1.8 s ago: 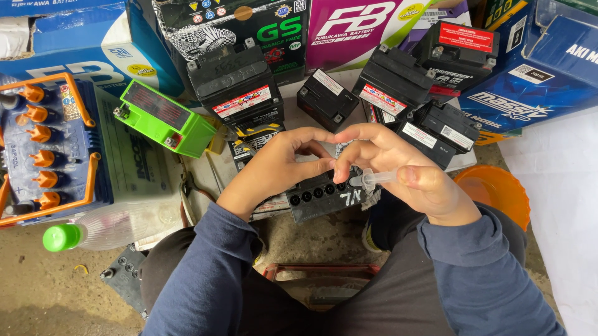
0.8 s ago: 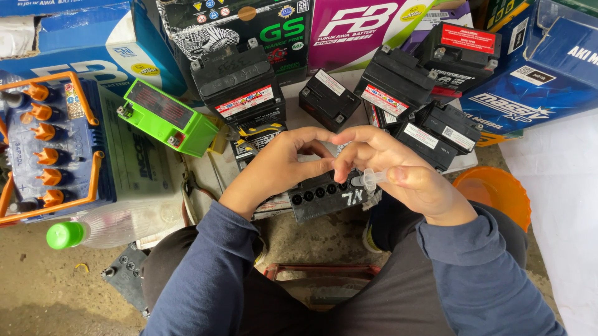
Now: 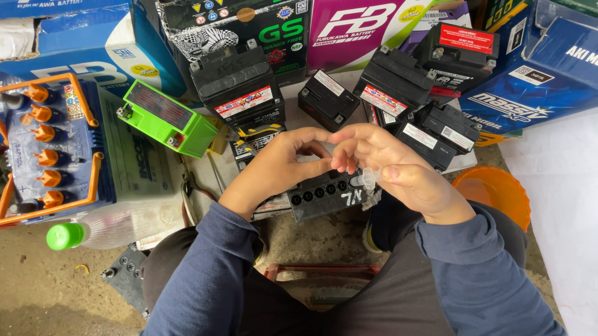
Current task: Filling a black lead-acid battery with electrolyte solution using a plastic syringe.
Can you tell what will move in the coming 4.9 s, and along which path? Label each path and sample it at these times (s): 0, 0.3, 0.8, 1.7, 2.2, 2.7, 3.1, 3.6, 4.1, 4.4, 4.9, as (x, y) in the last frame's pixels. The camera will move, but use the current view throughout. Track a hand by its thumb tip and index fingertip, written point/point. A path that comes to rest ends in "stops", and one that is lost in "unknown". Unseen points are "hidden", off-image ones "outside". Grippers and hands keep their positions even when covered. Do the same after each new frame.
right hand: (387, 177)/(336, 134) (388, 177)/(336, 134) (385, 179)/(335, 135) (383, 179)/(337, 134) (381, 179)/(337, 133) (379, 177)/(337, 132) (377, 176)/(337, 132) (374, 179)/(337, 135) stops

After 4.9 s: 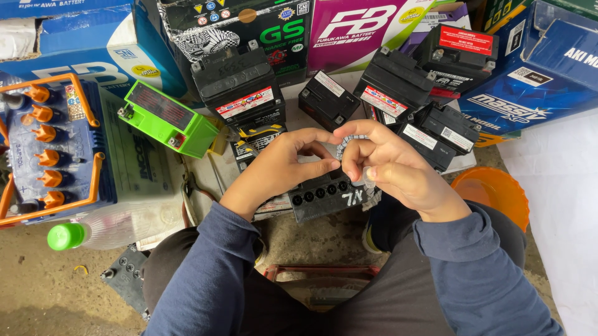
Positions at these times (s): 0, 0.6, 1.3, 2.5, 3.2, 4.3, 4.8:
clear plastic syringe: (366, 177) (366, 178) (370, 177) (408, 182) (497, 228) (470, 218) (477, 216)
left hand: (335, 166)/(343, 141) (338, 167)/(344, 142) (337, 165)/(344, 140) (322, 164)/(329, 152) (480, 270)/(488, 256) (454, 233)/(446, 219) (470, 223)/(463, 205)
right hand: (370, 179)/(337, 133) (368, 181)/(337, 145) (363, 186)/(345, 163) (407, 191)/(408, 176) (492, 250)/(499, 243) (469, 225)/(474, 221) (478, 225)/(479, 221)

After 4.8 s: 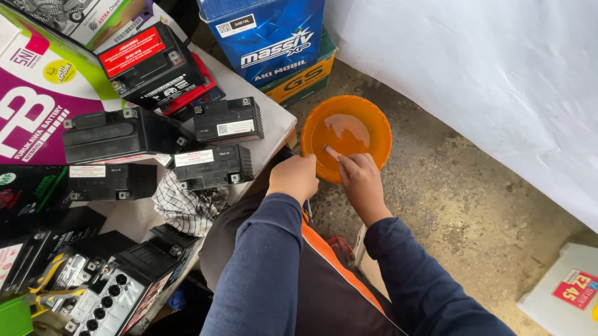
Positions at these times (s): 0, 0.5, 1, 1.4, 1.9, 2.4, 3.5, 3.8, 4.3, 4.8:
left hand: (314, 179)/(308, 161) (310, 175)/(310, 151) (308, 180)/(310, 149) (306, 182)/(311, 148) stops
right hand: (342, 162)/(340, 158) (342, 164)/(340, 159) (340, 162)/(337, 157) (343, 161)/(336, 155) (347, 164)/(337, 157) (347, 168)/(336, 158) (352, 172)/(339, 159) (353, 172)/(340, 157) (350, 169)/(344, 161) (352, 164)/(345, 156)

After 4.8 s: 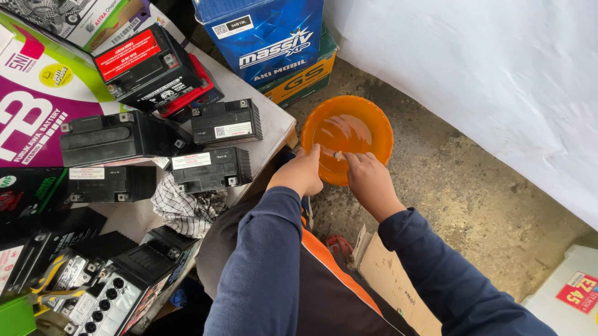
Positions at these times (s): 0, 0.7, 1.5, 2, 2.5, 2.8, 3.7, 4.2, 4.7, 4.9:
clear plastic syringe: (336, 155) (353, 152) (349, 149) (348, 149) (347, 150) (347, 149) (336, 156) (216, 219) (68, 267) (2, 291)
left hand: (309, 186)/(315, 148) (310, 183)/(315, 148) (311, 185)/(316, 148) (312, 184)/(316, 148) (310, 185)/(316, 148) (309, 184)/(315, 148) (300, 158)/(311, 149) (204, 254)/(192, 233) outside (22, 304)/(23, 274)
right hand: (354, 165)/(346, 157) (364, 158)/(363, 153) (365, 160)/(358, 151) (365, 162)/(356, 150) (369, 166)/(356, 150) (368, 165)/(355, 150) (339, 164)/(333, 144) (206, 217)/(201, 189) (37, 257)/(33, 226) outside

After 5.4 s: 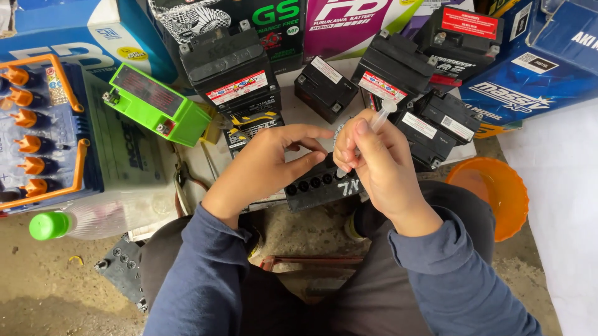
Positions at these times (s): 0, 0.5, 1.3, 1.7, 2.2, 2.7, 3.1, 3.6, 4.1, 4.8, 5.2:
clear plastic syringe: (366, 137) (363, 157) (357, 168) (361, 167) (360, 168) (357, 170) stops
left hand: (322, 158)/(335, 136) (320, 157)/(331, 133) (320, 157)/(330, 131) (327, 161)/(343, 144) (328, 170)/(344, 163) (327, 171)/(343, 167) (325, 169)/(344, 167) (321, 168)/(344, 167) (327, 174)/(344, 167) (334, 182)/(344, 167) (335, 181)/(344, 167)
right hand: (357, 124)/(351, 149) (359, 150)/(350, 179) (421, 163)/(338, 166) (379, 158)/(371, 152) (392, 147)/(366, 152) (389, 148)/(362, 157) (388, 148)/(362, 156) (387, 148)/(362, 156) (386, 148)/(362, 154) (387, 148)/(361, 153) (385, 148)/(356, 156)

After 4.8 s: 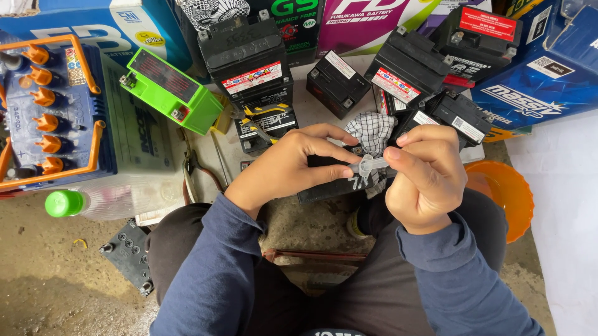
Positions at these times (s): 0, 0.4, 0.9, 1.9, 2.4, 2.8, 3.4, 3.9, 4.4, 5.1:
left hand: (353, 174)/(364, 160) (353, 173)/(364, 160) (351, 172)/(364, 160) (344, 167)/(364, 159) stops
right hand: (409, 142)/(383, 145) (408, 142)/(379, 149) (406, 139)/(377, 144) (409, 138)/(375, 146) (406, 137)/(375, 144) (407, 136)/(374, 143) (405, 136)/(372, 144) stops

